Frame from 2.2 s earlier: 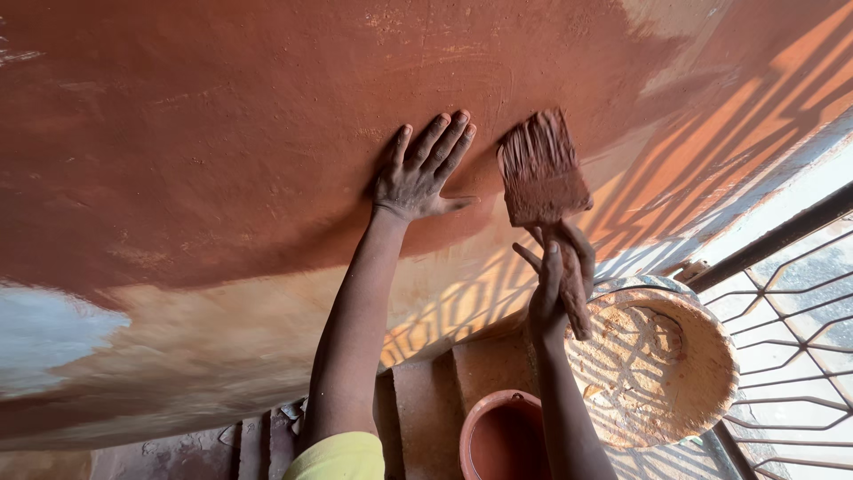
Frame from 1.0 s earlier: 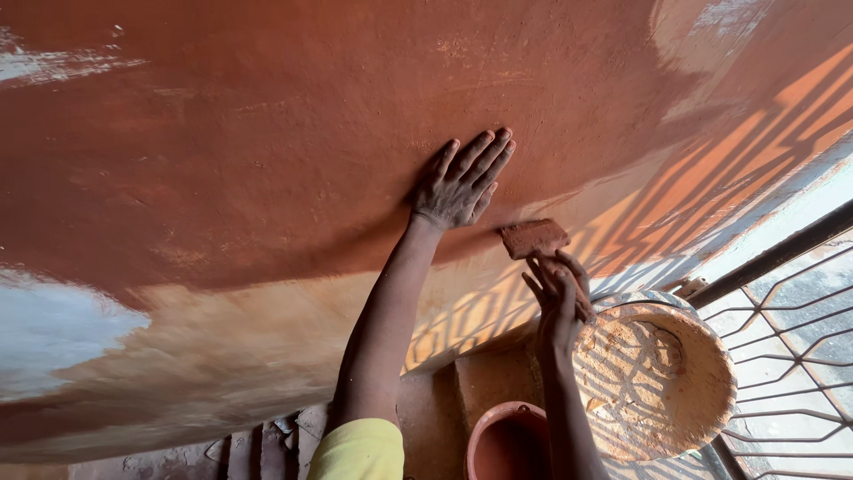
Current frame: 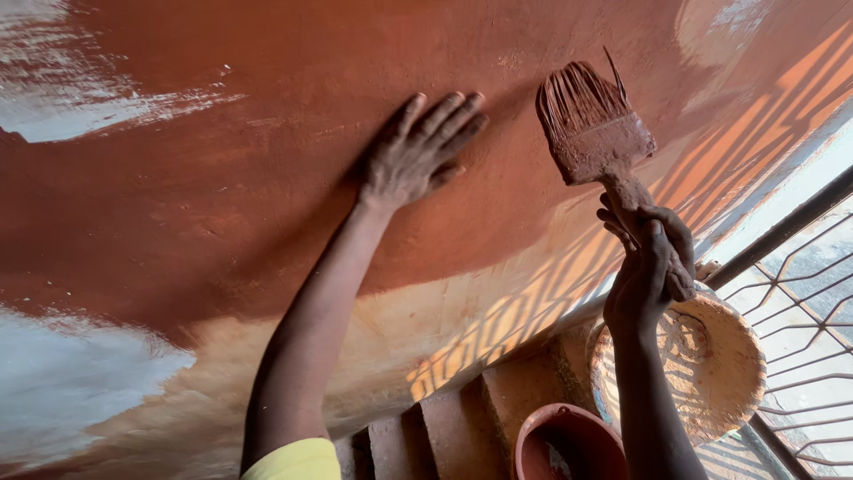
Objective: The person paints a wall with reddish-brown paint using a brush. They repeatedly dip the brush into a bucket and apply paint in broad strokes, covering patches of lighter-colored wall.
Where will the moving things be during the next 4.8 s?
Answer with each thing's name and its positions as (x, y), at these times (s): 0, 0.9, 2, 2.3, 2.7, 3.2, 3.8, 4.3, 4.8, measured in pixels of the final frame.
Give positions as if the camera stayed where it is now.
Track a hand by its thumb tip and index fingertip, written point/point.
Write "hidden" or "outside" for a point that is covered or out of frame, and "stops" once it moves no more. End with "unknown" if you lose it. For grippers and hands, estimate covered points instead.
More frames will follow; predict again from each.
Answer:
wide paint-covered paintbrush: (606, 160) (556, 139) (534, 112) (571, 41) (539, 61) outside outside (370, 23) (270, 64)
left hand: (472, 172)/(486, 113) (426, 140)/(398, 66) (420, 174)/(401, 88) (414, 176)/(404, 92) (400, 153)/(371, 70) (345, 123)/(297, 35) (338, 126)/(301, 34) (357, 139)/(254, 47) (309, 97)/(267, 84)
right hand: (652, 233)/(645, 218) (572, 211)/(575, 196) (560, 212)/(547, 191) (619, 140)/(615, 99) (562, 163)/(550, 140) (571, 82)/(563, 57) (529, 50)/(528, 31) (408, 107)/(396, 81) (375, 164)/(369, 41)

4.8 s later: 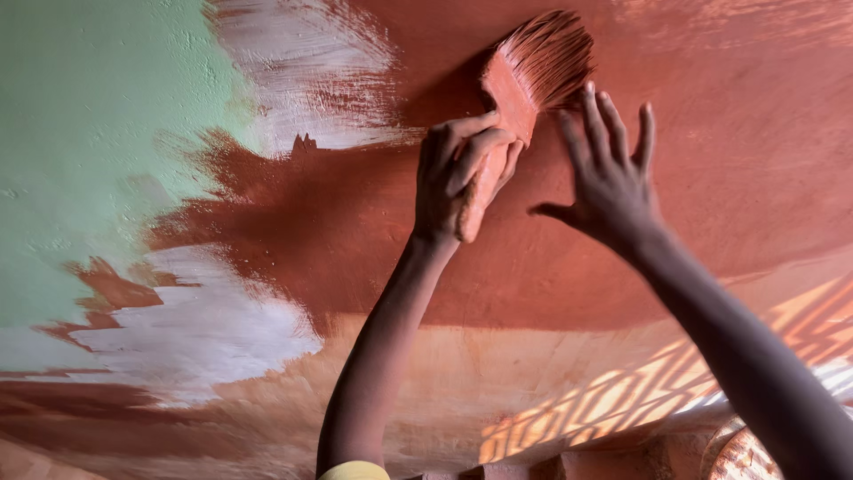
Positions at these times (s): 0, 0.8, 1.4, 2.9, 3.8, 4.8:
wide paint-covered paintbrush: (508, 117) (415, 156) (384, 155) (353, 153) (495, 162) (298, 130)
left hand: (522, 147)/(506, 133) (412, 183)/(396, 165) (428, 193)/(423, 175) (383, 189)/(378, 178) (482, 208)/(482, 200) (306, 166)/(310, 150)
right hand: (534, 211)/(572, 112) (538, 210)/(565, 122) (531, 195)/(557, 114) (583, 117)/(570, 43) (583, 113)/(564, 46) (553, 137)/(569, 48)

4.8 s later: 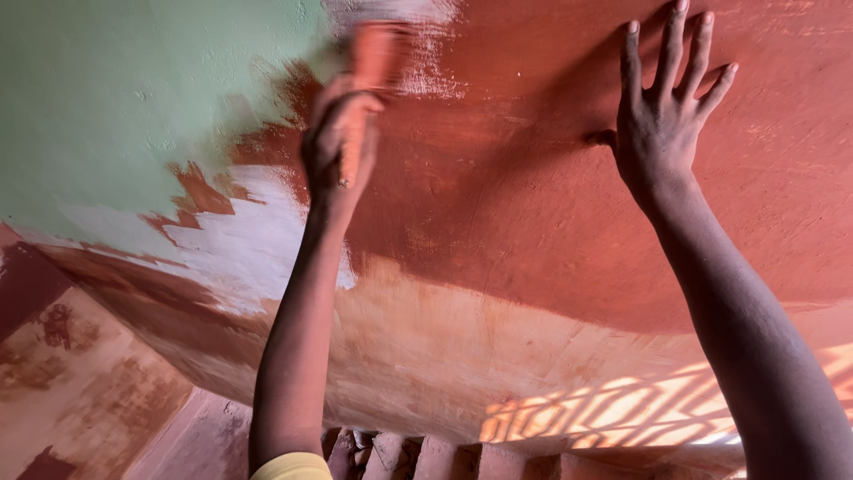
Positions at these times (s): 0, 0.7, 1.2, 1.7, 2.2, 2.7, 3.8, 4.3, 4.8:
wide paint-covered paintbrush: (367, 77) (436, 7) (547, 123) (560, 115) (491, 25) (393, 19) (802, 104) (826, 203) outside
left hand: (367, 111)/(372, 96) (433, 32)/(439, 15) (525, 137)/(534, 141) (524, 100)/(538, 92) (499, 42)/(508, 34) (409, 31)/(420, 11) (726, 177)/(754, 102) (743, 211)/(751, 115) (747, 224)/(740, 133)
right hand: (608, 135)/(639, 45) (598, 146)/(660, 29) (598, 136)/(662, 44) (604, 142)/(659, 48) (596, 153)/(653, 46) (641, 169)/(746, 69) (802, 149)/(842, 106) (832, 254)/outside outside

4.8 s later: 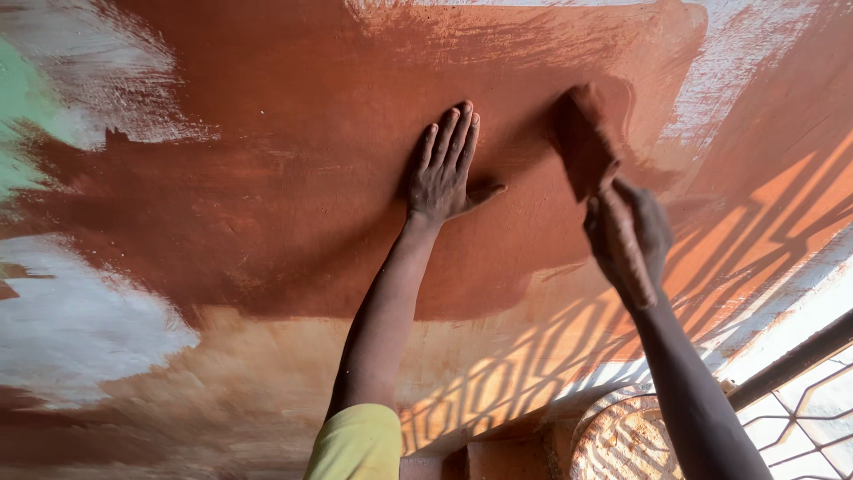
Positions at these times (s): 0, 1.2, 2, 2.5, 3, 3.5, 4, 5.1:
wide paint-covered paintbrush: (596, 173) (541, 258) (618, 259) (531, 260) (497, 225) (514, 178) (572, 155) (588, 125)
left hand: (507, 183)/(470, 114) (495, 207)/(489, 157) (478, 228)/(484, 191) (452, 186)/(438, 128) (457, 198)/(436, 134) (459, 242)/(457, 189) (377, 201)/(342, 150) (370, 201)/(358, 158)
right hand: (588, 209)/(603, 186) (556, 289)/(558, 270) (595, 284)/(615, 272) (533, 289)/(544, 262) (507, 263)/(511, 242) (516, 228)/(526, 203) (559, 189)/(575, 172) (563, 160)/(582, 132)

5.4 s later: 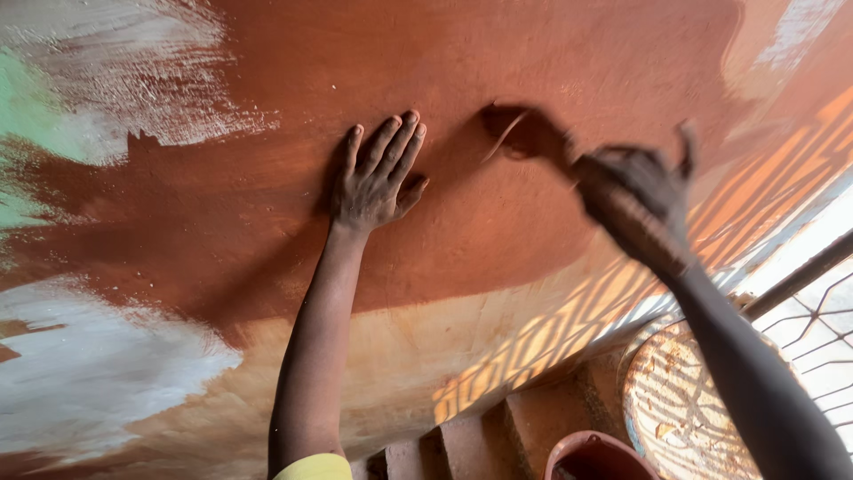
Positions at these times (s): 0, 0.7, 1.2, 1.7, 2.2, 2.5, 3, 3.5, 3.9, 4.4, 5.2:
wide paint-covered paintbrush: (560, 153) (660, 150) (672, 144) (777, 160) (787, 188) (736, 169) (741, 188) (766, 205) (764, 192) (716, 229) (808, 115)
left hand: (428, 176)/(419, 126) (428, 169)/(418, 122) (490, 171)/(459, 116) (587, 175)/(593, 119) (653, 151)/(652, 89) (653, 154)/(648, 91) (651, 160)/(649, 95) (649, 141)/(649, 90) (643, 141)/(645, 94) (652, 141)/(657, 94) (646, 145)/(651, 98)
right hand: (576, 179)/(577, 167) (738, 171)/(695, 148) (773, 156)/(707, 145) (770, 189)/(775, 168) (793, 216)/(802, 197) (759, 212)/(765, 192) (753, 233)/(760, 213) (743, 247)/(756, 227) (765, 237)/(778, 222) (749, 264)/(748, 248) (801, 179)/(807, 169)

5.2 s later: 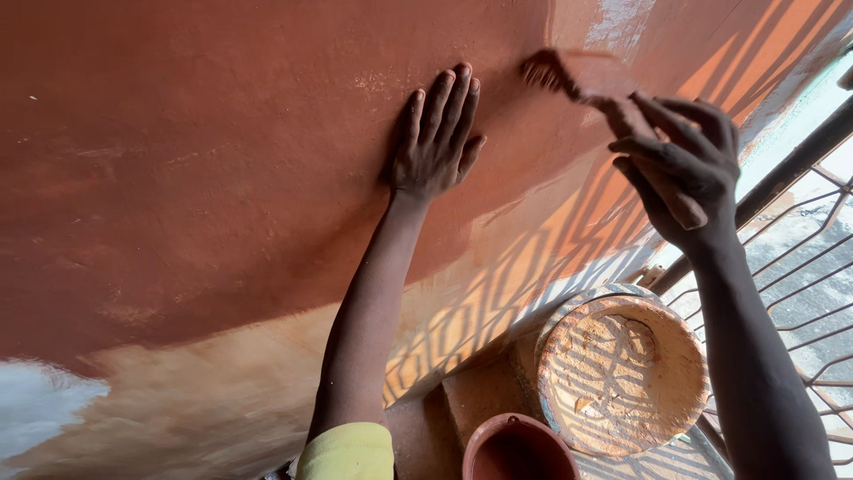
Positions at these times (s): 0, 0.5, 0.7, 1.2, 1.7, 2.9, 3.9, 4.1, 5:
wide paint-covered paintbrush: (606, 93) (544, 204) (564, 40) (527, 202) (460, 190) (460, 95) (415, 181) (431, 120) (466, 217)
left hand: (483, 133)/(469, 84) (432, 148)/(441, 69) (429, 151)/(433, 72) (436, 165)/(434, 73) (390, 127)/(388, 77) (346, 171)/(345, 166) (355, 167)/(340, 125) (359, 168)/(342, 126) (366, 204)/(386, 166)
right hand: (611, 163)/(613, 152) (571, 220)/(554, 207) (583, 84)/(584, 67) (559, 226)/(536, 213) (487, 244)/(477, 222) (480, 158)/(479, 139) (459, 222)/(439, 200) (459, 190)/(452, 175) (486, 244)/(472, 234)

